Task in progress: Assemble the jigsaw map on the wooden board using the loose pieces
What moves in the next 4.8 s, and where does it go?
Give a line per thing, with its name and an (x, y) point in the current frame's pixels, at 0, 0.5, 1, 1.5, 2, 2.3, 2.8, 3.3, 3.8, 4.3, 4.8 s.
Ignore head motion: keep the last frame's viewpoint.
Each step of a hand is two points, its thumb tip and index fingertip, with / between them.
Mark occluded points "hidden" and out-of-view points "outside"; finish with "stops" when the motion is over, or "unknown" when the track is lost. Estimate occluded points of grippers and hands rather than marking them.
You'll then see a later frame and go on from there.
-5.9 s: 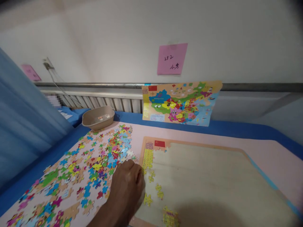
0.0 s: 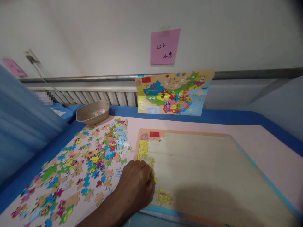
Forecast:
yellow puzzle piece with printed text: (154, 178) (145, 162) (143, 161) (143, 160) (141, 159) (138, 158) stops
left hand: (148, 180)/(149, 181) (136, 162)/(138, 163) (137, 160)/(138, 162) (137, 160)/(139, 162) (133, 158)/(133, 162) (138, 182)/(138, 184) (146, 193)/(142, 188) (136, 185)/(138, 185) (127, 176)/(129, 178) (119, 165)/(120, 171) (130, 173)/(129, 180)

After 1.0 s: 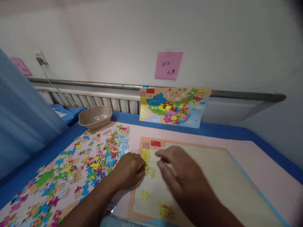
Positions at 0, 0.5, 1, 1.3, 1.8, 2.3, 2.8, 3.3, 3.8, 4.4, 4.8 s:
left hand: (139, 169)/(140, 171) (139, 169)/(141, 171) (136, 167)/(136, 171) (140, 193)/(140, 194) (147, 205)/(143, 200) (137, 196)/(139, 196) (128, 186)/(130, 188) (121, 174)/(121, 180) (133, 183)/(131, 190) (137, 195)/(138, 197) (135, 190)/(135, 197)
right hand: (159, 168)/(155, 164) (159, 176)/(147, 170) (157, 177)/(146, 171) (158, 175)/(147, 167) (156, 180)/(147, 173) (156, 181)/(147, 173) (163, 172)/(155, 167) (159, 176)/(149, 171) (158, 176)/(149, 173) (159, 182)/(148, 178) (157, 183)/(155, 185)

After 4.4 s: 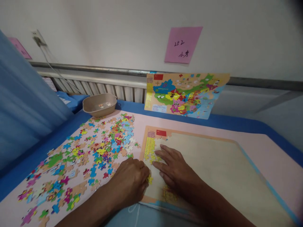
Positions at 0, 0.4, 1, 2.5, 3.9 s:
yellow puzzle piece with printed text: (150, 179) (149, 178) (153, 169) (154, 168) (152, 175)
left hand: (143, 179)/(143, 182) (141, 176)/(140, 181) (147, 168)/(147, 174) (146, 170)/(146, 177) (109, 144)/(112, 148)
right hand: (164, 169)/(153, 165) (163, 170)/(160, 172) (156, 173)/(155, 170) (156, 171)/(158, 170) (153, 175)/(153, 175)

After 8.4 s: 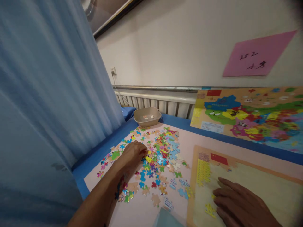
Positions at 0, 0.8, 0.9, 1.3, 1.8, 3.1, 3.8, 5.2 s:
left hand: (143, 151)/(144, 156) (141, 155)/(144, 159) (141, 156)/(143, 161) (167, 168)/(168, 174) (162, 164)/(165, 171) (170, 155)/(170, 161) (174, 163)/(173, 167) (170, 145)/(169, 151)
right hand: (223, 213)/(213, 201) (219, 208)/(211, 200) (220, 207)/(213, 202) (224, 206)/(216, 205) (224, 205)/(216, 205) (223, 207)/(217, 207) (222, 207)/(217, 208) (245, 191)/(240, 196)

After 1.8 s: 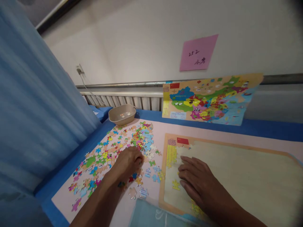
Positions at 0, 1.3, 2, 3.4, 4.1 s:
left hand: (137, 158)/(140, 164) (145, 148)/(145, 153) (147, 154)/(147, 158) (144, 138)/(144, 144) (141, 140)/(141, 146)
right hand: (183, 177)/(178, 179) (183, 179)/(180, 180) (183, 179)/(179, 181) (195, 161)/(193, 166) (193, 161)/(191, 166)

